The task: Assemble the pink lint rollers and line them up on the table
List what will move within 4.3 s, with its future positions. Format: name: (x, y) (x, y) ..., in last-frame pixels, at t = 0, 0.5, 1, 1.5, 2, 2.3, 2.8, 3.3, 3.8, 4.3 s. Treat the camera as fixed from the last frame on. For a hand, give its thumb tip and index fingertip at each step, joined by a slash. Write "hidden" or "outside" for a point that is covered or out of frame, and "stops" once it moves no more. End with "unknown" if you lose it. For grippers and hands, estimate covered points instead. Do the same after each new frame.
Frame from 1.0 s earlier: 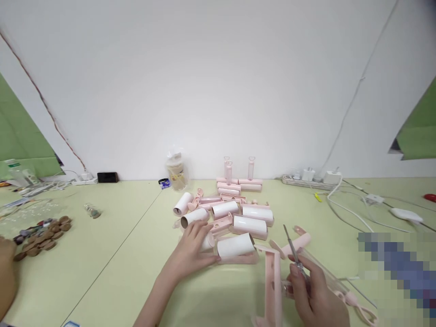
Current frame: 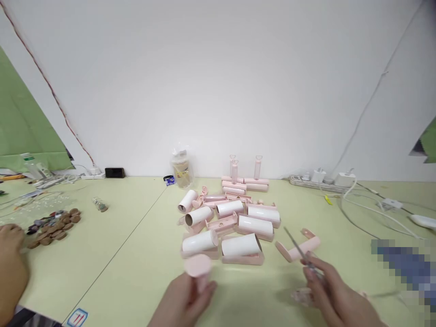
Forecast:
clear-handled screwdriver: (305, 256) (259, 264) (225, 228) (213, 225) (220, 225) (226, 205) hidden hidden hidden hidden
white lint roll: (200, 243) (204, 240) (203, 234) (195, 234) (195, 230) (193, 227) (195, 217) (187, 223) (166, 231) (195, 240)
pink roller frame: (200, 282) (234, 305) stops
round pink end cap: (215, 238) (216, 240) (215, 231) (207, 233) (212, 227) hidden hidden hidden hidden hidden
left hand: (221, 288)/(218, 288) (216, 251)/(213, 226) (212, 238)/(215, 220) (202, 239)/(208, 225) (202, 233)/(199, 221) (203, 228)/(195, 217) (203, 212)/(197, 204) (196, 224)/(186, 211) (180, 232)/(164, 218) (209, 253)/(215, 241)
right hand: (302, 276)/(297, 266) (267, 276)/(260, 266) (214, 237)/(214, 222) (215, 240)/(205, 228) (215, 235)/(207, 222) (219, 208)/(210, 212) (199, 240)/(198, 213) (196, 259)/(193, 247) (184, 241)/(187, 238) (260, 240)/(266, 244)

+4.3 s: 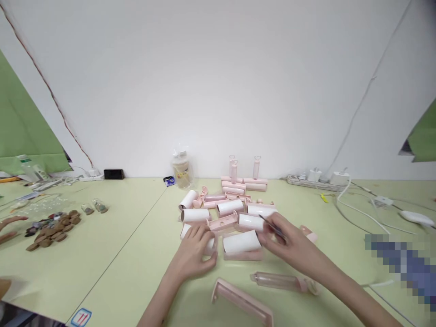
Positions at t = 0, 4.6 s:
clear roller handle with heart loop: (283, 282) (268, 228)
left hand: (211, 249)/(217, 237) (219, 210)/(223, 198)
right hand: (261, 235)/(266, 239) (276, 240)/(272, 231)

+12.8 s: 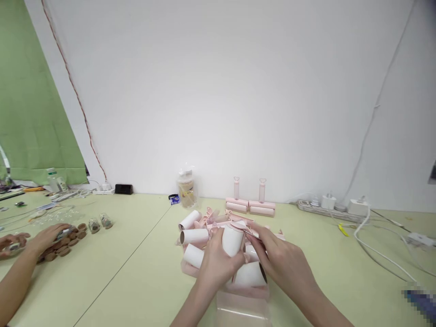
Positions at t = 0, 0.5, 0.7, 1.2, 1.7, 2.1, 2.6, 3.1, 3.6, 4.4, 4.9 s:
clear-handled screwdriver: (248, 232) (249, 222) (249, 221) (246, 217) (253, 212) (253, 209) (253, 207) (252, 206) (248, 203) (258, 198) (254, 213)
white lint roll: (231, 250) (235, 238) (234, 237) (234, 231) (240, 231) (240, 229) (236, 221) (234, 220) (236, 231) (225, 223) (227, 237)
pink roller frame: (242, 242) (244, 244) (243, 243) (244, 234) (249, 241) (251, 240) (247, 233) (245, 232) (252, 237) (253, 235) (239, 252)
left hand: (241, 252)/(239, 236) (243, 241)/(243, 233) (241, 237)/(242, 229) (241, 232)/(236, 211) (247, 225)/(241, 214) (246, 224)/(242, 213) (240, 216)/(238, 207) (240, 215)/(237, 208) (245, 221)/(237, 210) (225, 207)/(215, 206) (237, 225)/(226, 216)
right hand: (256, 239)/(247, 228) (260, 233)/(244, 216) (257, 228)/(242, 213) (258, 229)/(241, 214) (258, 227)/(248, 213) (257, 223)/(249, 215) (244, 219)/(245, 212) (239, 217)/(240, 210) (247, 205)/(240, 204) (247, 202)/(252, 208) (242, 215)/(238, 214)

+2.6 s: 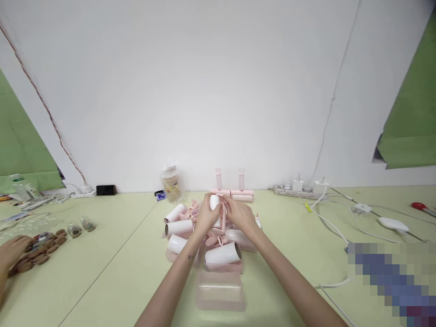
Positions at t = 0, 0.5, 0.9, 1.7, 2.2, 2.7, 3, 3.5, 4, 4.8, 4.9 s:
clear-handled screwdriver: (230, 195) (229, 194) (223, 191) (232, 186) (228, 200) (232, 259) (238, 259) (243, 235) hidden hidden hidden
white lint roll: (215, 209) (213, 208) (214, 216) (203, 211) (202, 223) (206, 278) (187, 260) (217, 263) (207, 253) (213, 291) (213, 291)
pink roller frame: (224, 219) (222, 218) (225, 221) (226, 219) (213, 235) (204, 238) stops
translucent roller cover: (220, 291) (220, 291) (220, 291) (220, 291) (220, 291) (220, 291) (220, 291) (220, 291) (222, 298) (218, 309) (218, 311)
round pink end cap: hidden hidden hidden hidden hidden (218, 273) (221, 293) (221, 293) hidden hidden hidden
left hand: (219, 204)/(217, 196) (218, 204)/(215, 198) (221, 208)/(214, 199) (204, 198)/(195, 197) (212, 212)/(203, 205) (211, 294)/(214, 267) (202, 266)/(196, 238) (233, 272)/(225, 246) (222, 247)/(210, 231) outside/(238, 292) outside/(235, 293)
right hand: (222, 207)/(224, 200) (218, 205)/(219, 199) (221, 193)/(217, 194) (222, 191)/(227, 196) (217, 203)/(215, 203) (229, 279)/(219, 266) (229, 265)/(227, 264) (244, 230)/(240, 225) (216, 295)/(216, 246) (236, 244)/(234, 236) (234, 259)/(230, 240)

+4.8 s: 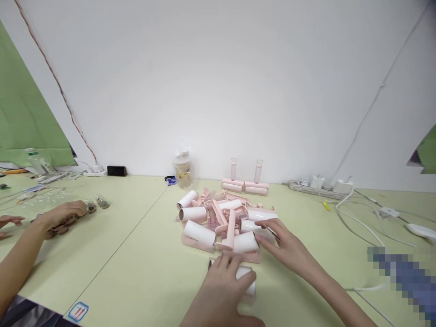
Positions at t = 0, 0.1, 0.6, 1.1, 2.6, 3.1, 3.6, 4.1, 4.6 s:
white lint roll: (235, 277) (233, 277) (190, 269) (186, 254) (194, 248) stops
pink roller frame: (230, 230) (230, 230) (230, 226) (217, 209) hidden hidden hidden hidden hidden
translucent roller cover: (238, 294) (238, 295) (192, 282) (189, 265) (194, 259) stops
bunch of clear roller handles: hidden hidden hidden hidden hidden (177, 199) (178, 204) (200, 216) (299, 280)
clear roller handle: hidden hidden hidden hidden hidden (209, 197) (211, 197) (225, 204) (311, 277)
left hand: outside/(259, 280) (248, 313)/(253, 280) (191, 279)/(196, 254) (190, 265)/(194, 246) (221, 221)/(222, 221) (166, 183)/(173, 185) (176, 191)/(176, 192) (208, 210)/(208, 205) (296, 276)/(289, 268)
right hand: (257, 235)/(253, 226) (253, 248)/(248, 230) (243, 228)/(230, 222) (221, 202)/(225, 200) (235, 210)/(240, 210) (207, 205)/(209, 202) (203, 204)/(204, 201) (224, 199)/(228, 208) (306, 285)/(300, 274)

